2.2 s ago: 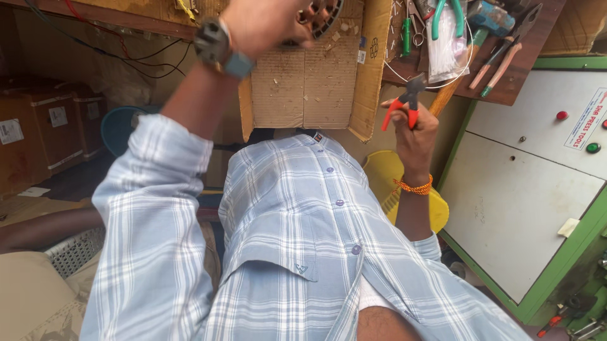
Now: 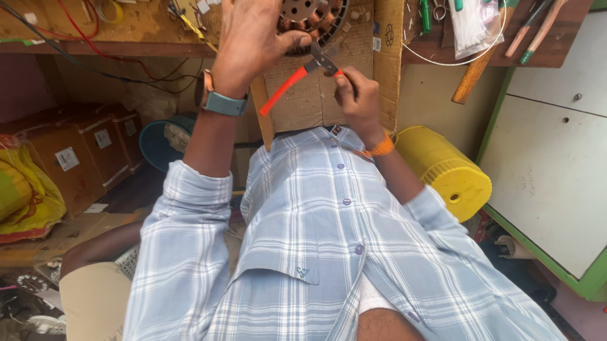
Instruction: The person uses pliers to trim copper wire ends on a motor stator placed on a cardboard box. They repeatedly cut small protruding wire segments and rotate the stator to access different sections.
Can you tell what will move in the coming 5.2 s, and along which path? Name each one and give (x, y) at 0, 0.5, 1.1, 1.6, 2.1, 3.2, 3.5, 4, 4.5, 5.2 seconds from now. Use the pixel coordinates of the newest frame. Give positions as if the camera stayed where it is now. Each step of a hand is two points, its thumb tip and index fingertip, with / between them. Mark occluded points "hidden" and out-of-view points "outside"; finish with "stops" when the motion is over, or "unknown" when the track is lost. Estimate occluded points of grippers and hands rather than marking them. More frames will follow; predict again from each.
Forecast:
red-handled cutting pliers: (318, 68) (324, 58) (326, 56) (335, 56) (320, 55) (322, 72) (324, 72) (324, 74) (323, 72) (316, 77)
round motor stator with copper coils: hidden outside (299, 10) (299, 10) (299, 10) (303, 27) (302, 12) (305, 17) (300, 6) (299, 14)
right hand: (336, 74)/(328, 75) (342, 66)/(335, 68) (353, 76)/(341, 49) (346, 69)/(320, 76) (323, 77)/(307, 87) (326, 101)/(315, 104) (331, 93)/(322, 73) (342, 87)/(338, 66) (338, 85)/(334, 63) (322, 88)/(313, 78)

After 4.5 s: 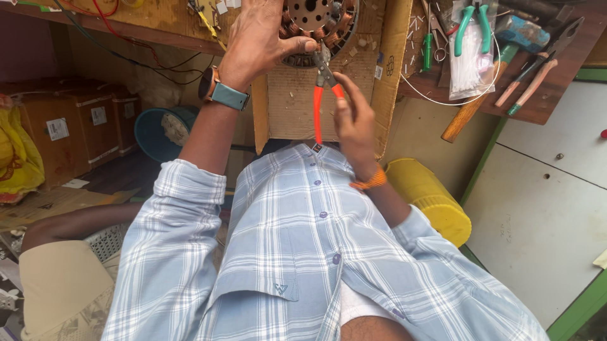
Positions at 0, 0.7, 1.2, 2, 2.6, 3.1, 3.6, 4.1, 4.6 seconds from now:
red-handled cutting pliers: (326, 81) (319, 85) (324, 89) (450, 87) (482, 109) (410, 114) (374, 75) (339, 91) (328, 87)
round motor stator with copper coils: (314, 11) (311, 19) (318, 28) (334, 16) (323, 21) (324, 23) (324, 23) (317, 27) (316, 23)
left hand: (314, 50)/outside (313, 51)/(291, 1) (318, 52)/(302, 30) (340, 53)/(321, 19) (319, 58)/(320, 13) (334, 70)/(329, 21) (355, 91)/(356, 114) (302, 42)/(290, 27) (315, 58)/(305, 6)
right hand: (339, 97)/(339, 75) (322, 98)/(316, 86) (318, 106)/(309, 111) (446, 85)/(434, 89) (467, 106)/(459, 107) (404, 111)/(394, 113) (387, 81)/(389, 59) (359, 106)/(355, 91) (347, 103)/(339, 93)

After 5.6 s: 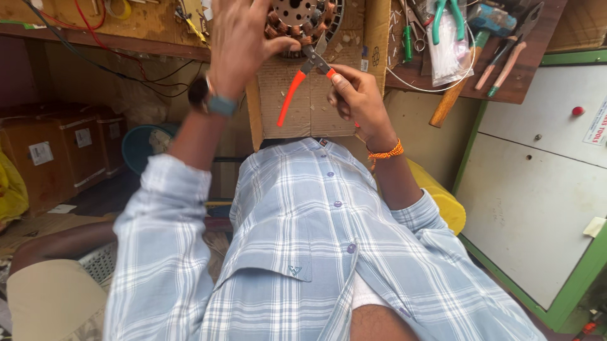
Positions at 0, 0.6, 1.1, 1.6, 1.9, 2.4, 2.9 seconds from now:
red-handled cutting pliers: (314, 68) (324, 67) (310, 71) (313, 76) (314, 72) (441, 9) outside
round motor stator with copper coils: (299, 9) (300, 18) (300, 18) (315, 10) outside outside outside
left hand: (300, 48)/outside (315, 126)/(310, 134) (286, 54)/(251, 18) (305, 18)/(293, 27) (305, 7)/outside (319, 5)/outside (312, 46)/outside
right hand: (335, 78)/(324, 68) (339, 71)/(318, 76) (308, 92)/(291, 100) (305, 101)/(305, 108) (303, 96)/(309, 103) (418, 21)/(408, 35) outside

